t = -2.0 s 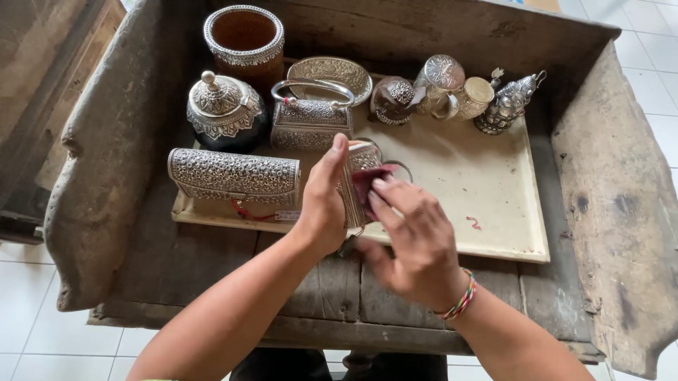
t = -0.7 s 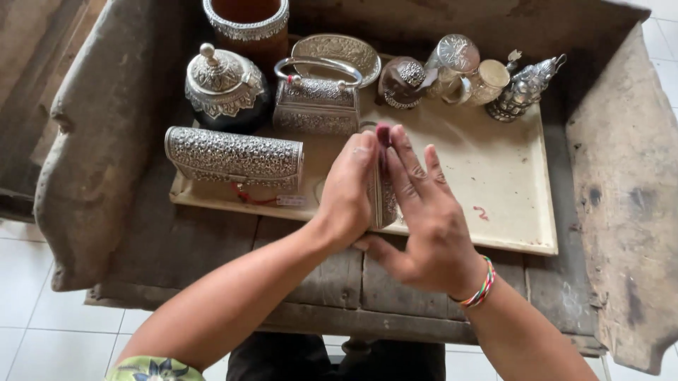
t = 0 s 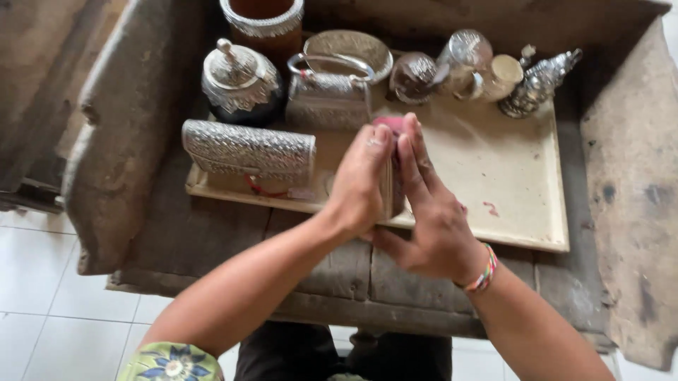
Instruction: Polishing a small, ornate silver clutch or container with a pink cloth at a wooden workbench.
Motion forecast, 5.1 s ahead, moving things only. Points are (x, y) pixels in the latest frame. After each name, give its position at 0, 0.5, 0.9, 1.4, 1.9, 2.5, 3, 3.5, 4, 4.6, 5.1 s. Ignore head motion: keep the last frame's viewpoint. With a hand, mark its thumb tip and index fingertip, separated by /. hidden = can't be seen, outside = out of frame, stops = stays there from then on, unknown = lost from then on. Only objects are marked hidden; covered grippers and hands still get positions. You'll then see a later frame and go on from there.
small oval ornate silver clutch with chain: (389, 180) (351, 144) (387, 173) (384, 170) (395, 176) (396, 184) (400, 183) (408, 197) (394, 182) (405, 220) (407, 201)
pink polishing cloth: (390, 127) (381, 146) (415, 132) (419, 157) (407, 157) (426, 168) (437, 176) (423, 174) (400, 160) (420, 209) (428, 183)
left hand: (383, 131)/(403, 146) (353, 141)/(361, 119) (427, 202)/(402, 135) (413, 181)/(393, 139) (414, 191)/(404, 147) (413, 207)/(410, 155) (418, 204)/(416, 164) (422, 215)/(420, 172) (409, 199)/(404, 158) (412, 243)/(417, 204) (418, 222)/(420, 182)
right hand: (364, 229)/(408, 139) (351, 262)/(381, 164) (407, 198)/(408, 146) (415, 191)/(416, 169) (419, 183)/(411, 167) (385, 229)/(380, 212) (438, 178)/(460, 156) (443, 182)/(454, 168) (414, 197)/(407, 175) (408, 238)/(417, 230) (424, 185)/(434, 183)

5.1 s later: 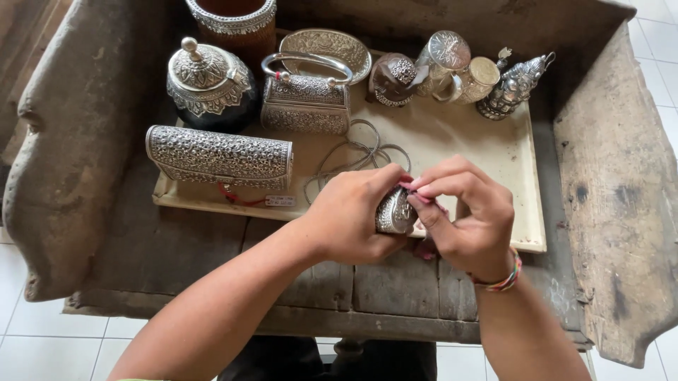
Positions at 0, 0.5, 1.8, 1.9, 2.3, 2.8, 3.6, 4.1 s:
small oval ornate silver clutch with chain: (395, 211) (372, 185) (388, 179) (390, 180) (385, 188) (380, 182) (366, 187) (380, 182)
pink polishing cloth: (417, 194) (370, 163) (422, 170) (445, 156) (385, 173) (373, 150) (366, 169) (373, 148)
left hand: (407, 232)/(408, 190) (388, 204)/(386, 161) (391, 205)/(385, 153) (391, 206)/(388, 154) (391, 208)/(389, 162) (388, 206)/(387, 153) (386, 207)/(374, 158) (389, 202)/(376, 161)
right hand: (414, 196)/(423, 194) (385, 224)/(378, 185) (429, 173)/(428, 173) (453, 155)/(456, 151) (391, 188)/(394, 185) (380, 215)/(386, 160) (375, 218)/(374, 184) (374, 206)/(380, 156)

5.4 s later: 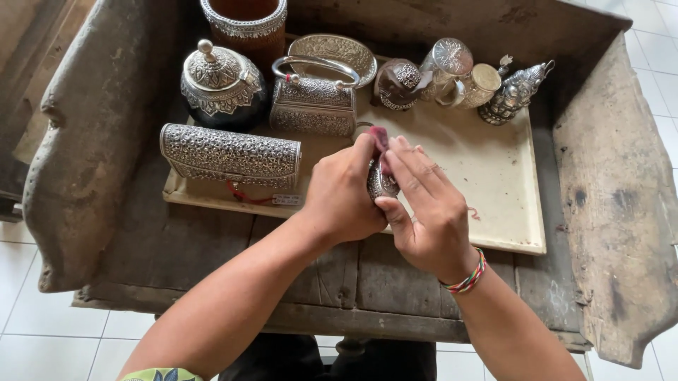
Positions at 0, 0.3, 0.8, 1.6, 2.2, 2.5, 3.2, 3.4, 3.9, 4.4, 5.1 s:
pink polishing cloth: (380, 144) (385, 141) (383, 138) (390, 128) (380, 136) (377, 159) (375, 156) (379, 171) (371, 160) (368, 147) (385, 161)
left hand: (381, 203)/(377, 162) (385, 204)/(381, 161) (382, 209)/(383, 158) (385, 201)/(381, 152) (381, 197)/(376, 148) (383, 197)/(376, 155) (377, 205)/(373, 161) (382, 203)/(380, 160) (379, 197)/(375, 158) (381, 197)/(377, 149) (383, 199)/(374, 155)
right hand: (376, 201)/(385, 155) (376, 202)/(388, 152) (378, 206)/(391, 144) (376, 201)/(399, 139) (376, 194)/(387, 137) (373, 191)/(375, 170) (378, 194)/(376, 161) (376, 194)/(382, 182) (372, 186)/(376, 165) (375, 195)/(376, 149) (370, 194)/(386, 173)

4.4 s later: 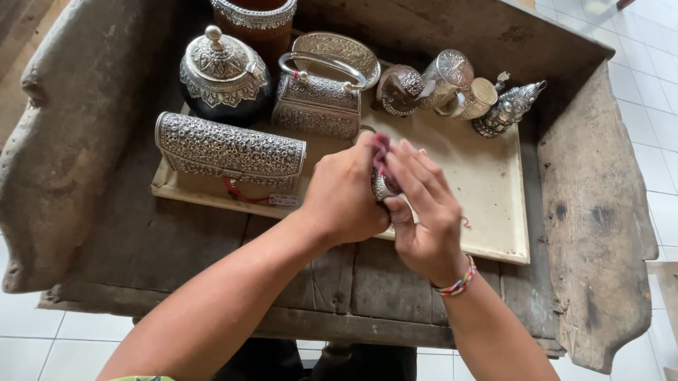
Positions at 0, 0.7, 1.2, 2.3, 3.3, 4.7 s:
small oval ornate silver clutch with chain: (382, 183) (384, 178) (385, 177) (389, 181) (398, 183) (401, 210)
pink polishing cloth: (381, 153) (394, 168) (395, 158) (394, 164) (401, 161) (439, 204)
left hand: (382, 204)/(382, 155) (384, 205)/(378, 161) (381, 200)/(377, 157) (390, 207)/(384, 162) (390, 210)/(388, 161) (417, 233)/(410, 181)
right hand: (387, 203)/(388, 156) (377, 200)/(395, 180) (382, 199)/(393, 165) (375, 200)/(395, 158) (380, 207)/(403, 152) (433, 202)/(433, 192)

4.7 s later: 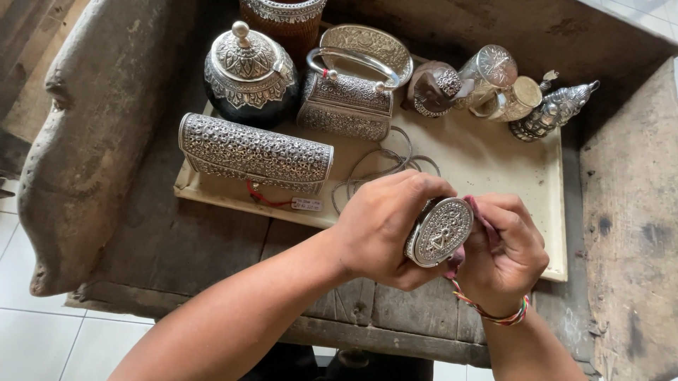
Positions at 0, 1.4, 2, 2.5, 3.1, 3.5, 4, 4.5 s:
small oval ornate silver clutch with chain: (439, 231) (433, 207) (423, 189) (421, 181) (422, 182) (421, 184) (413, 181) (408, 175)
pink polishing cloth: (477, 220) (465, 210) (441, 212) (448, 220) (441, 202) (440, 199) (446, 197) (444, 183)
left hand: (456, 258)/(450, 199) (440, 234)/(439, 178) (423, 212)/(426, 179) (422, 204)/(420, 163) (424, 205)/(424, 166) (423, 207)/(426, 166) (417, 205)/(423, 166) (414, 199)/(417, 163)
right hand: (469, 218)/(470, 207) (458, 206)/(461, 203) (431, 211)/(431, 204) (439, 203)/(433, 204) (431, 195)/(431, 195) (447, 201)/(434, 197) (443, 200)/(440, 193) (441, 211)/(433, 195)

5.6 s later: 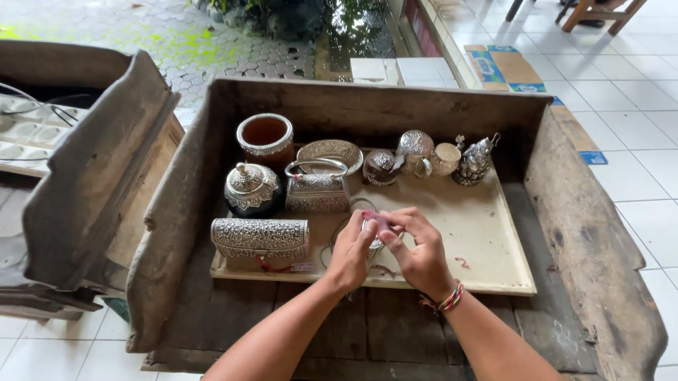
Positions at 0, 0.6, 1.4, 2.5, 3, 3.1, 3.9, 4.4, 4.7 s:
small oval ornate silver clutch with chain: (374, 237) (390, 230) (395, 253) (393, 243) (397, 273) (394, 280) (390, 274) (386, 273) (388, 281)
pink polishing cloth: (377, 221) (372, 211) (382, 234) (388, 226) (389, 259) (385, 267) (383, 274) (374, 274) (374, 275)
left hand: (373, 221)/(380, 226) (385, 212)/(384, 216) (398, 235)/(385, 234) (391, 227)/(392, 209) (401, 258)/(403, 238) (400, 266)/(401, 243) (409, 288)/(392, 251) (384, 275)/(378, 249) (381, 272)/(375, 253)
right hand: (381, 231)/(380, 212) (374, 250)/(384, 202) (385, 263)/(388, 209) (378, 245)/(395, 227) (383, 275)/(402, 256) (380, 280)/(401, 251) (384, 284)/(391, 252) (379, 276)/(386, 248) (375, 286)/(384, 253)

